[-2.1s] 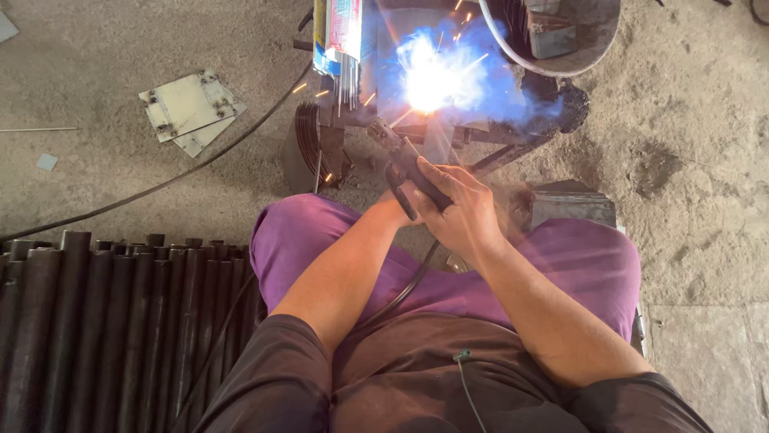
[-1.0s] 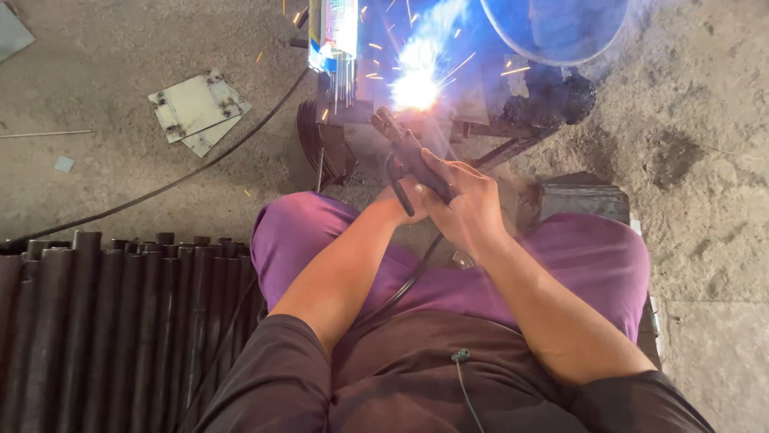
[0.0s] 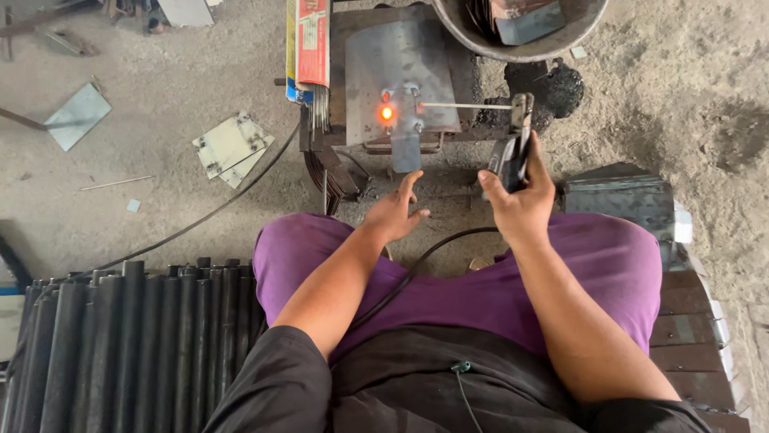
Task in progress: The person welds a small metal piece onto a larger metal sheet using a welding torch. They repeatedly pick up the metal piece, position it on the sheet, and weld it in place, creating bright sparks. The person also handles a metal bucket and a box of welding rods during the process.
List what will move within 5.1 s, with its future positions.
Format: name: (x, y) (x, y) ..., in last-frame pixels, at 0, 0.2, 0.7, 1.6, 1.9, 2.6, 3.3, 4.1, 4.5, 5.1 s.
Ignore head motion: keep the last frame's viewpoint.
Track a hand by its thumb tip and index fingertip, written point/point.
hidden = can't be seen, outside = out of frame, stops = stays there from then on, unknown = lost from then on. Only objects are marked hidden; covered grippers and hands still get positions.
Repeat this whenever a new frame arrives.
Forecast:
black welding electrode holder with rod: (514, 147) (512, 146) (516, 149) (515, 152) (514, 151) (512, 151) (508, 151) (548, 151) (513, 116) (495, 95)
left hand: (427, 214)/(416, 169) (426, 215)/(417, 172) (424, 215)/(415, 171) (422, 217)/(413, 174) (422, 216)/(414, 172) (423, 216)/(415, 172) (422, 203)/(412, 178) (366, 170)/(390, 179) (332, 139)/(345, 162) (333, 149)/(338, 151)
right hand: (485, 174)/(533, 135) (486, 172)/(517, 133) (492, 169)/(519, 131) (493, 170)/(517, 138) (493, 169)/(510, 145) (491, 169)/(516, 136) (488, 170)/(514, 136) (570, 151)/(539, 150) (492, 151)/(521, 113) (477, 131)/(511, 96)

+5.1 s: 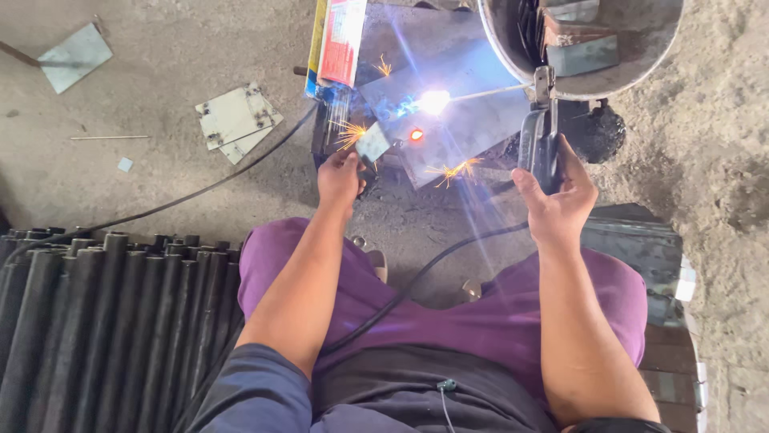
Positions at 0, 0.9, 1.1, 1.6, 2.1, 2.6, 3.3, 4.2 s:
black welding electrode holder with rod: (541, 132) (546, 134) (545, 133) (549, 137) (548, 136) (544, 136) (545, 136) (671, 320)
curved steel sheet with welded bracket: (440, 114) (454, 114) (454, 112) (455, 115) (456, 115) (451, 114) (455, 114) (460, 118)
left hand: (353, 154)/(359, 156) (359, 164)/(359, 158) (358, 165)/(358, 151) (361, 165)/(360, 153) (361, 164)/(361, 153) (360, 166)/(359, 151) (423, 262)/(404, 259) (366, 157)/(376, 169)
right hand: (515, 169)/(556, 135) (526, 167)/(551, 131) (525, 165)/(555, 134) (529, 167)/(554, 136) (526, 169)/(547, 133) (524, 167)/(540, 145) (523, 168)/(545, 134) (691, 333)/(662, 317)

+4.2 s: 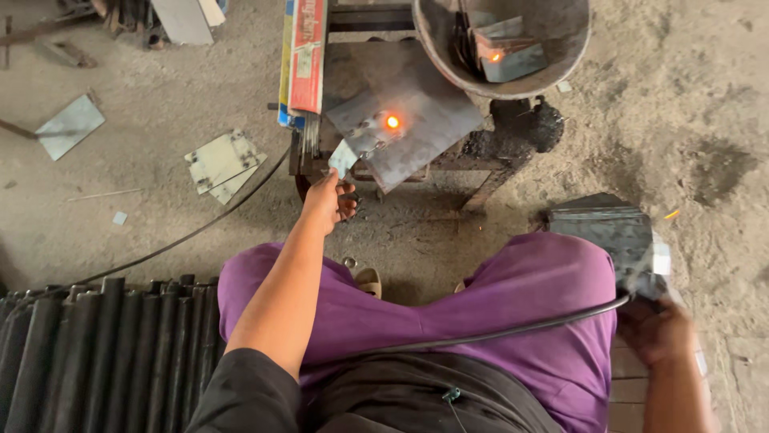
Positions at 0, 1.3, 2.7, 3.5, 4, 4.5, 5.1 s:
black welding electrode holder with rod: (643, 289) (633, 322) (633, 322) hidden hidden hidden hidden
curved steel sheet with welded bracket: (406, 120) (578, 257) (641, 275) (640, 261) stops
curved steel sheet: hidden hidden hidden hidden (332, 240) (309, 233) (253, 188)
left hand: (333, 169)/(344, 180) (451, 125)/(446, 174) (342, 163)/(356, 184) (269, 183)/(277, 186) (350, 252)/(344, 261) (323, 249)/(311, 244) (243, 228)/(248, 230)
right hand: (661, 297)/(633, 286) (611, 253)/(587, 245) (613, 267)/(592, 263) (698, 193)/(684, 193) (551, 236)/(545, 228) (556, 240)/(551, 233) (563, 232)/(559, 222)

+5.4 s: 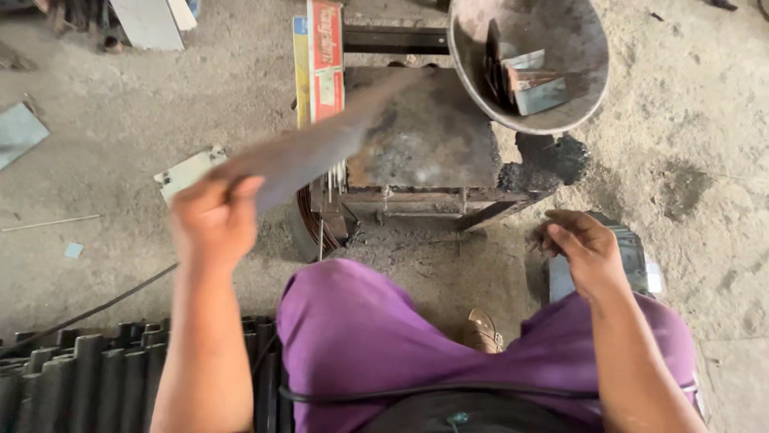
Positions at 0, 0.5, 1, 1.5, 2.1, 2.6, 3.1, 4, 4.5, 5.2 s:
black welding electrode holder with rod: hidden hidden hidden hidden hidden hidden hidden (540, 207) (527, 202) (516, 210)
curved steel sheet: (306, 147) (430, 163) (425, 161) (407, 153) (397, 144) stops
small bent metal strip: hidden hidden (541, 109) (481, 149) (407, 182) (408, 183) (406, 185) (398, 185) stops
left hand: (252, 178)/(249, 173) (407, 219)/(433, 203) (414, 221)/(430, 198) (449, 217)/(452, 215) (414, 209)/(412, 208) (411, 208)/(408, 202) (409, 209)/(406, 202) (402, 211)/(388, 197) (402, 212)/(397, 203) (402, 214)/(397, 201)
right hand: (555, 229)/(550, 216) (568, 166)/(564, 161) (513, 125)/(523, 108) (497, 202)/(516, 171) (614, 259)/(645, 230) (632, 331)/(642, 336) (701, 248)/(696, 257) (505, 223)/(546, 188) (491, 228)/(527, 190) (479, 236)/(514, 196)

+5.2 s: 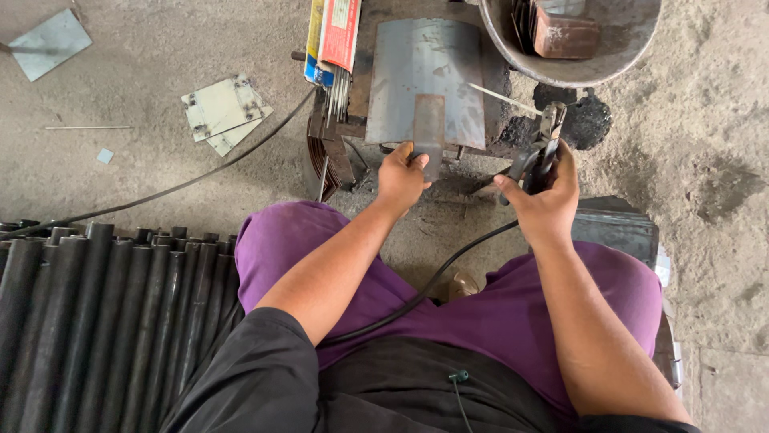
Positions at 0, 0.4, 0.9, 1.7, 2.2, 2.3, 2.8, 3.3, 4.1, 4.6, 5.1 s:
black welding electrode holder with rod: (540, 153) (534, 154) (519, 163) (521, 160) (523, 158) (523, 157) (521, 157) (523, 158) (523, 161) (520, 158) (533, 156)
left hand: (427, 156)/(424, 145) (427, 156)/(426, 148) (430, 157)/(428, 150) (427, 157)/(426, 150) (427, 157)/(419, 144) (428, 158)/(419, 145) (420, 162)/(412, 146) (423, 159)/(423, 148) (422, 164)/(421, 147) (424, 156)/(426, 156) (421, 157)/(420, 162)
right hand: (498, 179)/(541, 142) (490, 182)/(532, 146) (479, 187)/(530, 142) (481, 181)/(530, 140) (486, 179)/(516, 150) (490, 183)/(514, 154) (492, 180)/(520, 149) (492, 175)/(524, 145) (497, 178)/(523, 149) (491, 177)/(515, 152) (509, 166)/(530, 150)

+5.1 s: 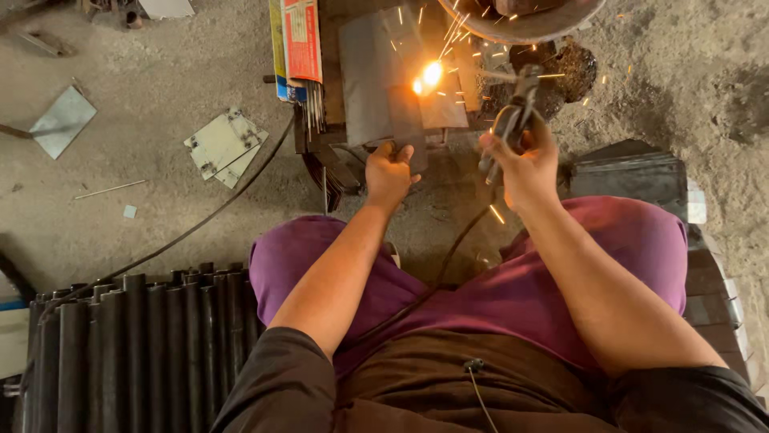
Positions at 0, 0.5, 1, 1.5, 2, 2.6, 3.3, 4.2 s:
black welding electrode holder with rod: (511, 120) (484, 144) (395, 224) (385, 212) (386, 201) (391, 195) (391, 194) (398, 194)
small bent metal strip: (406, 124) (410, 128) (425, 134) (425, 134) (425, 134) (425, 134) (425, 134) hidden
left hand: (407, 148)/(408, 153) (419, 169)/(422, 177) (439, 164)/(444, 170) (443, 168)/(448, 173) (439, 167)/(444, 172) (437, 161)/(442, 165) (435, 161)/(440, 163) (431, 163)/(434, 163)
right hand: (488, 138)/(508, 115) (479, 174)/(495, 121) (408, 245)/(400, 210) (397, 235)/(390, 200) (394, 223)/(390, 186) (395, 217)/(395, 177) (394, 223)/(390, 180) (398, 216)/(399, 186)

